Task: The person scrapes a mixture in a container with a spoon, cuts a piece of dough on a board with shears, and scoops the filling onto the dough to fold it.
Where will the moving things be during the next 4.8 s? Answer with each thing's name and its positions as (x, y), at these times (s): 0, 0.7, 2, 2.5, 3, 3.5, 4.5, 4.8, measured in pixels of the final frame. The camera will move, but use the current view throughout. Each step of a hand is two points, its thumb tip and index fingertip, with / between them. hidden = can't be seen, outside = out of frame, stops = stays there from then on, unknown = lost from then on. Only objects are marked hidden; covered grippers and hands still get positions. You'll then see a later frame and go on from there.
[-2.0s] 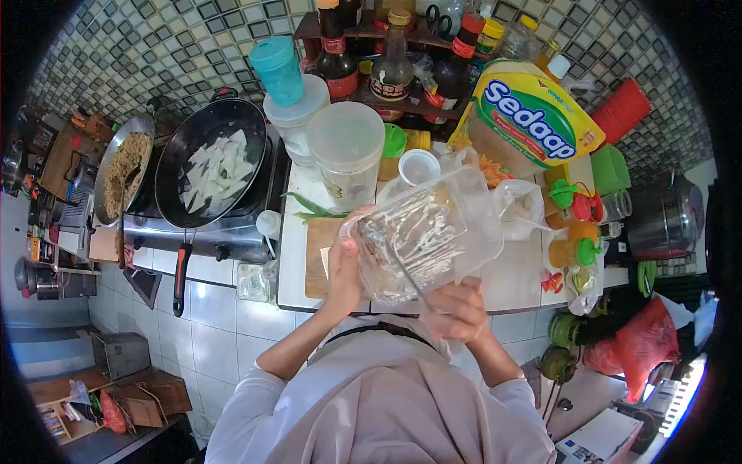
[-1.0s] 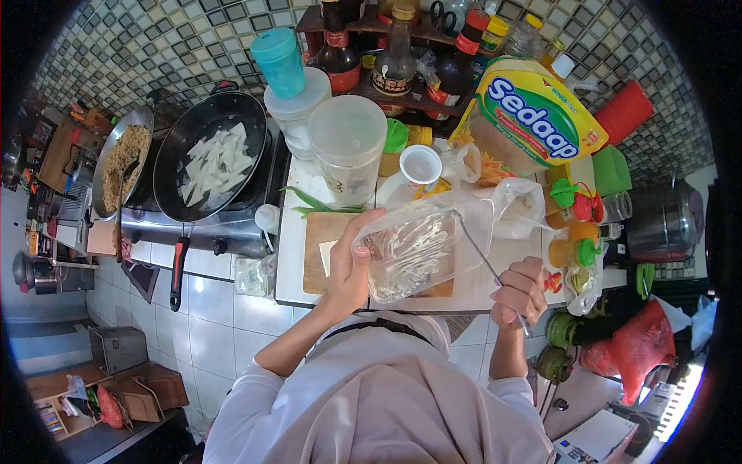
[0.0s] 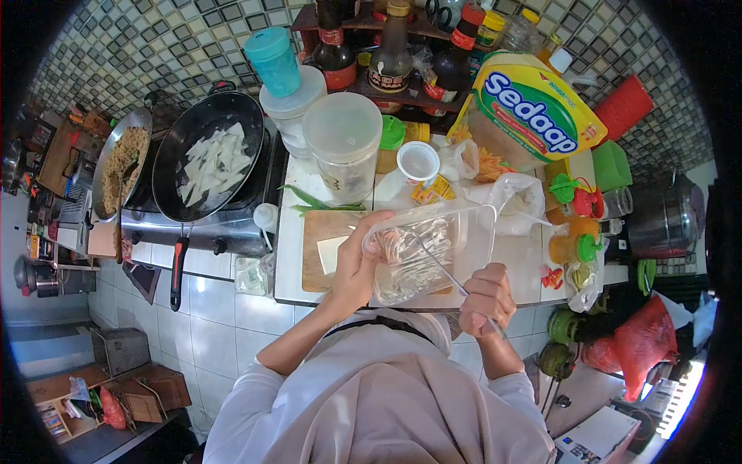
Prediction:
clear rectangular plastic container: (429, 251) (430, 245) (431, 240) (426, 230) (414, 218) (409, 216) (424, 261) (420, 269)
long metal spoon: (452, 278) (430, 285) (426, 289) (418, 279) (420, 283) (407, 309) (428, 298) (422, 302)
left hand: (375, 242)/(390, 212) (354, 229)/(381, 212) (356, 239)/(385, 206) (347, 241)/(373, 204) (335, 243)/(357, 198) (320, 250)/(349, 200) (371, 229)/(390, 217) (385, 231)/(400, 223)
right hand: (472, 317)/(465, 299) (435, 318)/(437, 304) (428, 319)/(435, 308) (417, 313)/(427, 303) (425, 304)/(431, 298) (417, 349)/(423, 333) (436, 337)/(438, 310) (431, 340)/(432, 315)

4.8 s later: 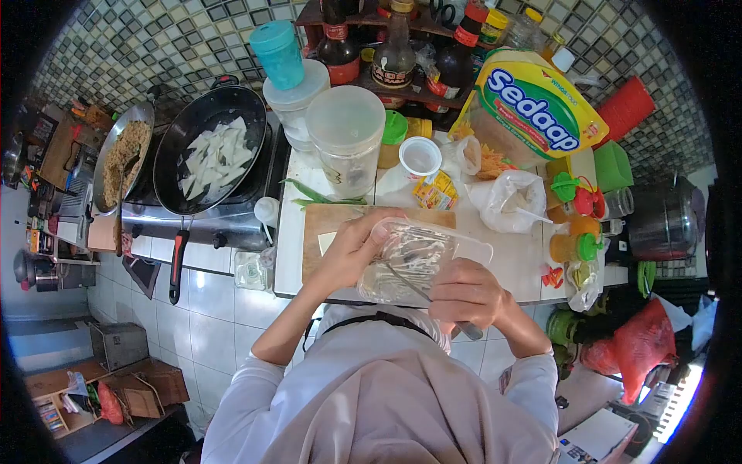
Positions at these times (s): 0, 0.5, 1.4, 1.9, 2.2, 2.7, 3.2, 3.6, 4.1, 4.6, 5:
clear rectangular plastic container: (421, 262) (408, 277) (423, 259) (434, 244) (425, 222) (418, 208) (413, 207) (402, 196) (401, 192) (405, 200) (417, 221)
long metal spoon: (423, 295) (438, 285) (450, 289) (449, 292) (453, 286) (417, 276) (410, 275) (389, 269) (386, 267) (395, 270) (422, 264)
left hand: (387, 223)/(401, 216) (398, 232)/(412, 226) (395, 225)/(409, 220) (380, 216)/(399, 199) (341, 220)/(378, 184) (311, 227)/(348, 191) (312, 224)/(350, 189) (305, 222)/(342, 189) (307, 220)/(340, 187) (312, 220)/(345, 187) (326, 212)/(361, 185)
right hand: (431, 334)/(433, 309) (442, 323)/(449, 306) (452, 323)/(457, 303) (476, 305)/(463, 300) (475, 307)/(470, 305) (459, 305)/(450, 307) (442, 314)/(437, 313) (424, 305)/(417, 306) (421, 302)/(410, 301) (423, 302)/(417, 297) (432, 286)/(431, 282)

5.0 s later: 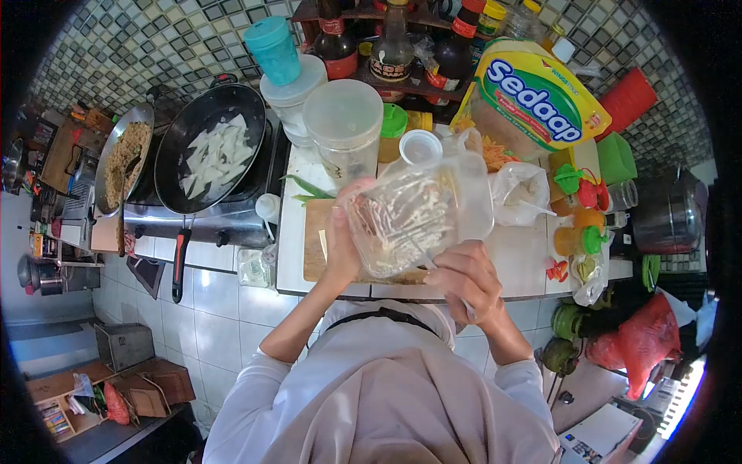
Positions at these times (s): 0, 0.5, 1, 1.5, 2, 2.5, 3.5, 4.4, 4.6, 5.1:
clear rectangular plastic container: (417, 215) (413, 243) (393, 255) (398, 253) (412, 231) (418, 236) (414, 252) (409, 200) stops
long metal spoon: (423, 258) (407, 278) (407, 277) (409, 291) (426, 284) (423, 263) (411, 290) (444, 274) (446, 274) (502, 271)
left hand: (325, 207)/(361, 179) (343, 197)/(377, 197) (350, 191)/(365, 205) (354, 193)/(378, 210) (341, 190)/(374, 187) (362, 196)/(384, 190) (386, 217)/(402, 211) (318, 202)/(357, 170) (311, 207)/(352, 168) (305, 217)/(351, 172)
right hand: (434, 281)/(432, 276) (428, 312)/(424, 303) (430, 301)/(426, 303) (427, 327)/(426, 317) (437, 319)/(441, 313) (445, 303)/(450, 290) (444, 325)/(442, 315) (461, 320)/(464, 300) (466, 322)/(468, 304) (512, 328)/(509, 300)

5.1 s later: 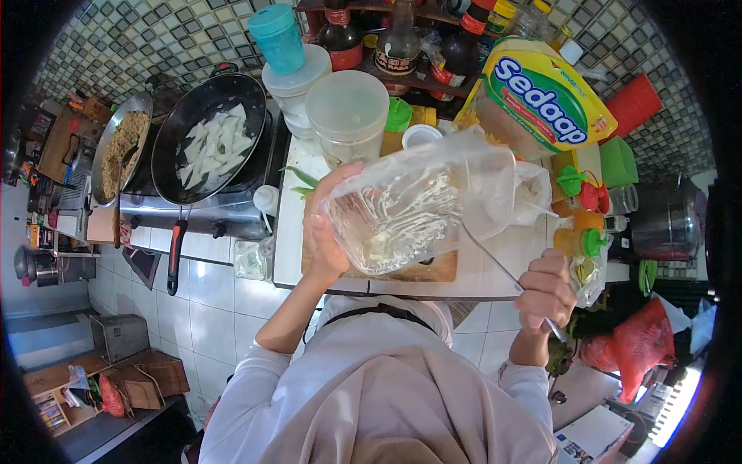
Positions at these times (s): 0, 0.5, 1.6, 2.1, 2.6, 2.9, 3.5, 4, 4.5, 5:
clear rectangular plastic container: (417, 200) (407, 190) (416, 195) (405, 187) (413, 197) (417, 210) (424, 218) (426, 224) (417, 214) (427, 224)
long metal spoon: (507, 273) (481, 280) (434, 287) (456, 288) (444, 287) (457, 291) (461, 296) (442, 297) (467, 282) (449, 270)
left hand: (306, 211)/(354, 166) (299, 228)/(334, 173) (317, 234)/(343, 173) (306, 223)/(334, 174) (311, 206)/(347, 167) (317, 197)/(357, 170) (323, 197)/(366, 174) (330, 207)/(374, 181) (320, 216)/(362, 172) (348, 190)/(382, 175)
right hand: (515, 331)/(512, 302) (483, 327)/(489, 306) (443, 332)/(451, 312) (470, 324)/(472, 314) (458, 339)/(465, 314) (476, 345)/(479, 318) (483, 345)/(480, 318) (460, 346)/(462, 321) (476, 313)/(481, 305) (476, 286)/(470, 290)

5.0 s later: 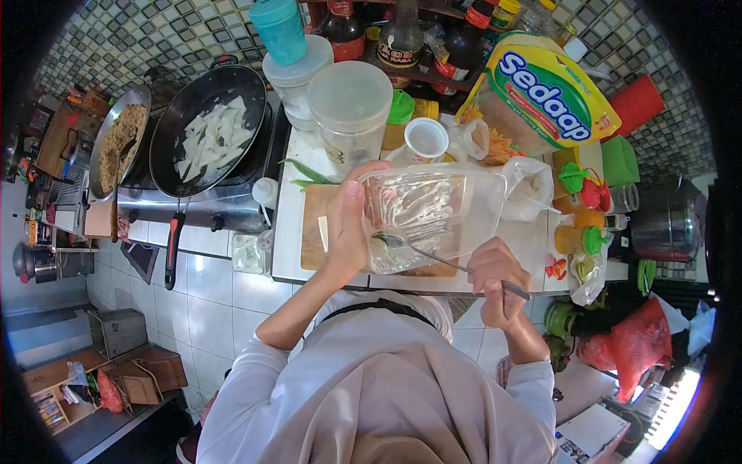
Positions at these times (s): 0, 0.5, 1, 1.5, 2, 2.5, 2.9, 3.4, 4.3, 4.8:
clear rectangular plastic container: (431, 217) (439, 220) (438, 204) (474, 234) (507, 256) (501, 238) stops
long metal spoon: (452, 264) (464, 251) (482, 226) (522, 245) (548, 258) (556, 264) (538, 238) (476, 229) (467, 230) (464, 232)
square dough wrapper: (323, 233) (323, 233) (323, 233) (323, 233) (323, 233) (323, 233) (323, 233) (342, 222) (424, 218) (423, 218)
left hand: (350, 181)/(385, 167) (378, 175)/(400, 176) (376, 176)/(394, 159) (424, 192)/(439, 198) (488, 247)/(477, 219) (445, 258)/(453, 235) (331, 245)/(323, 211) (339, 230)/(327, 223) (394, 213)/(414, 211) (394, 216)/(412, 207)
right hand: (480, 281)/(474, 285) (516, 249)/(500, 263) (524, 222)/(518, 232) (561, 243)/(556, 249) (567, 279)/(564, 274) (569, 289)/(569, 282) (582, 258)/(573, 259) (535, 235)/(524, 242) (516, 235)/(508, 248) (510, 242)/(503, 253)

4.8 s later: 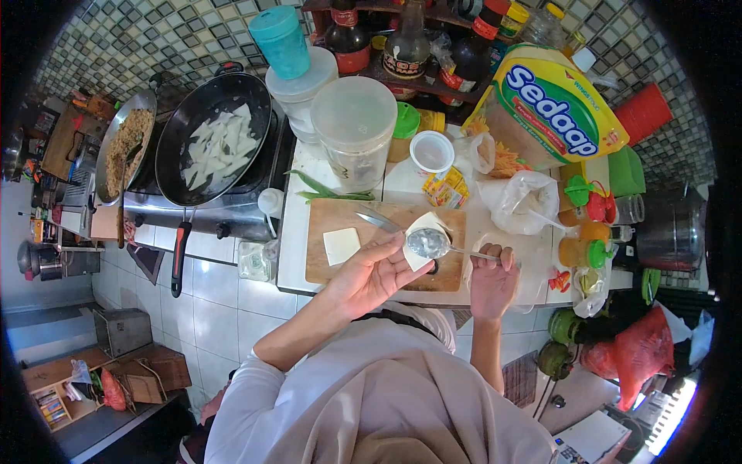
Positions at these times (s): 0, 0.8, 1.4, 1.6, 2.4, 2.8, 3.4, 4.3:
long metal spoon: (466, 252) (482, 253) (517, 276) (514, 270) (518, 264) stops
square dough wrapper: (425, 240) (421, 244) (404, 215) (410, 222) (428, 251) (424, 253) (414, 256) (414, 258)
left hand: (397, 235)/(415, 225) (401, 236)/(419, 238) (374, 214)/(397, 207) (381, 221)/(402, 209) (398, 249)/(423, 234) (406, 253)/(426, 233) (411, 265)/(421, 241) (408, 260)/(412, 260)
right hand: (512, 260)/(505, 270) (529, 268)/(523, 276) (545, 273)/(548, 270) (541, 271)/(553, 264) (438, 281)/(437, 276) (437, 271)/(443, 264) (436, 257)/(441, 254) (428, 258)/(442, 249)

